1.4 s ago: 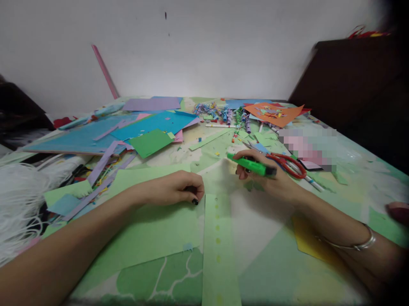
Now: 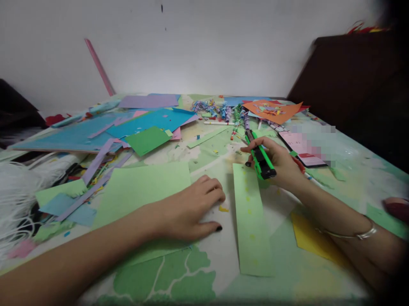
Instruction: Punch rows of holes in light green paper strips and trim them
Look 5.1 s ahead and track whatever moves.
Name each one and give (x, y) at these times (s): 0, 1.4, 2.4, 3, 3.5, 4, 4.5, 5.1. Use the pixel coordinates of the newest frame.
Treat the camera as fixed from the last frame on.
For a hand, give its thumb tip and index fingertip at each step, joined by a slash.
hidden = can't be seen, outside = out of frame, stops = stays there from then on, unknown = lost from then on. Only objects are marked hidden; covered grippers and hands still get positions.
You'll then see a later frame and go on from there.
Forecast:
light green paper strip with yellow dots: (251, 214) (236, 224) (243, 233) (244, 232) (244, 224) stops
green and black utility knife: (259, 156) (269, 146) (264, 175) (267, 163) (272, 166) (267, 170) (267, 171) (269, 173)
left hand: (219, 225)/(226, 209) (238, 240)/(249, 227) (238, 268)/(250, 227) (248, 256)/(243, 217) (228, 227)/(234, 209) (227, 229)/(235, 211) (229, 229)/(235, 211) (225, 226)/(235, 211)
right hand: (248, 166)/(250, 152) (237, 173)/(239, 173) (226, 175)/(221, 163) (224, 180)/(217, 179) (224, 183)/(219, 183) stops

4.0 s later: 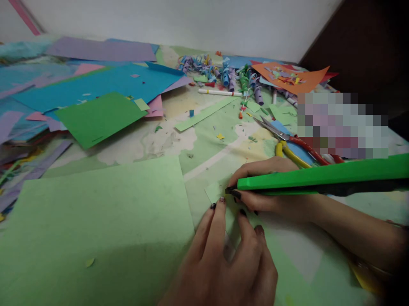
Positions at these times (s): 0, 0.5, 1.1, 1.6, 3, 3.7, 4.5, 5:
light green paper strip with yellow dots: (268, 247) (270, 247) (270, 247) (270, 248) (266, 254) (282, 243) (280, 244) (279, 245)
green and black utility knife: (323, 178) (323, 180) (324, 182) (323, 181) (337, 192) (337, 175) (329, 186) (329, 187)
left hand: (247, 264)/(258, 237) (249, 264)/(258, 236) (243, 261)/(258, 237) (246, 264)/(260, 237) (213, 175)/(221, 168) (212, 182)/(205, 195) (216, 183)/(208, 196) (215, 183)/(208, 195)

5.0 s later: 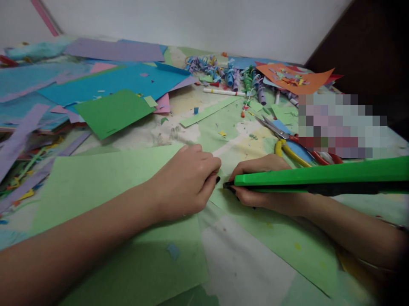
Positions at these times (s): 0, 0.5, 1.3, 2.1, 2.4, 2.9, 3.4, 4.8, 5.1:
light green paper strip with yellow dots: (272, 229) (230, 211) (215, 205) (212, 213) (211, 214) (211, 209) (207, 178) (214, 157) (214, 156)
green and black utility knife: (320, 178) (317, 173) (318, 188) (295, 169) (263, 160) (277, 161) (286, 162) (293, 161) (295, 160)
left hand: (216, 174)/(209, 185) (202, 181)/(196, 190) (211, 181)/(202, 184) (196, 186)/(187, 199) (191, 195)/(176, 209) (193, 196)/(181, 201) (197, 197)/(180, 207) (204, 209)/(217, 181) (204, 208)/(218, 182)
right hand: (235, 187)/(233, 191) (227, 197)/(223, 198) (226, 191)/(234, 201) (217, 205)/(216, 205) (208, 211)/(215, 203) (210, 203)/(215, 200) (215, 199)/(220, 202) (221, 191)/(221, 191) (223, 190)/(224, 190)

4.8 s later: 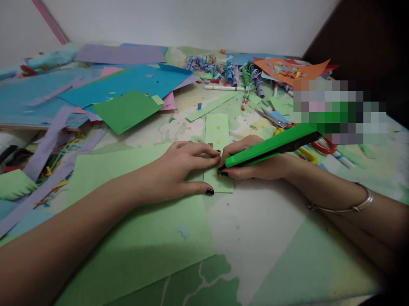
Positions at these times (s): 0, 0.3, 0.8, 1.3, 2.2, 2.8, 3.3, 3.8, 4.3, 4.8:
light green paper strip with yellow dots: (219, 144) (218, 144) (216, 142) (216, 142) (215, 142) (214, 143) (213, 142) (206, 141) stops
green and black utility knife: (286, 141) (289, 141) (305, 139) (282, 136) (286, 136) (286, 135) (298, 139) (307, 147) (307, 144) (308, 140)
left hand: (212, 189)/(221, 166) (212, 189)/(222, 167) (223, 193)/(223, 166) (220, 180)/(223, 164) (220, 181)/(223, 163) (220, 181)/(222, 163) (216, 177)/(219, 164) (218, 181)/(217, 168) stops
right hand: (226, 173)/(226, 174) (227, 172)/(228, 173) (229, 173)/(230, 176) (229, 171)/(229, 170) (229, 169)/(231, 172) (228, 169)/(228, 170) (229, 169)/(236, 173) (231, 170)/(238, 174) (231, 169)/(235, 174) (231, 169)/(238, 172)

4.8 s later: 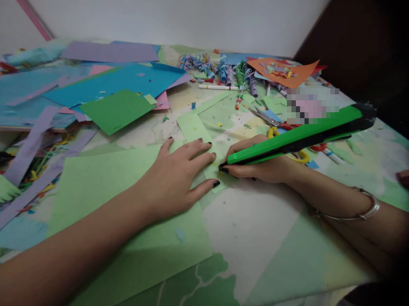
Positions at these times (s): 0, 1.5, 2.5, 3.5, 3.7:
light green paper strip with yellow dots: (198, 138) (188, 138) (206, 160) stops
green and black utility knife: (299, 138) (306, 140) stops
left hand: (214, 181)/(217, 161) (219, 182)/(218, 157) (219, 185)/(220, 148) (212, 169)/(211, 151) (212, 169)/(211, 151)

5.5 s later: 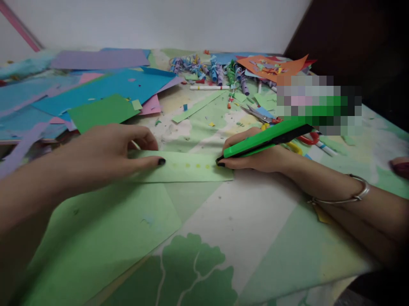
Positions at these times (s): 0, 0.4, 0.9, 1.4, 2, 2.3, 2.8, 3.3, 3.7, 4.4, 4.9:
light green paper strip with yellow dots: (179, 167) (187, 166) (190, 165) (191, 169) (197, 166) stops
green and black utility knife: (286, 132) (283, 131) (284, 130) (291, 128) (287, 126) (293, 126) (297, 132) (307, 139) (301, 135) (301, 133) (303, 138)
left hand: (161, 159)/(152, 154) (196, 177)/(198, 154) (196, 178)/(213, 168) (196, 178)/(212, 168) (198, 181)/(210, 174) (195, 180)/(214, 176) (195, 181)/(213, 177) (194, 181)/(212, 178) (195, 181)/(214, 177) (196, 181)/(214, 175) (210, 198)/(215, 170)

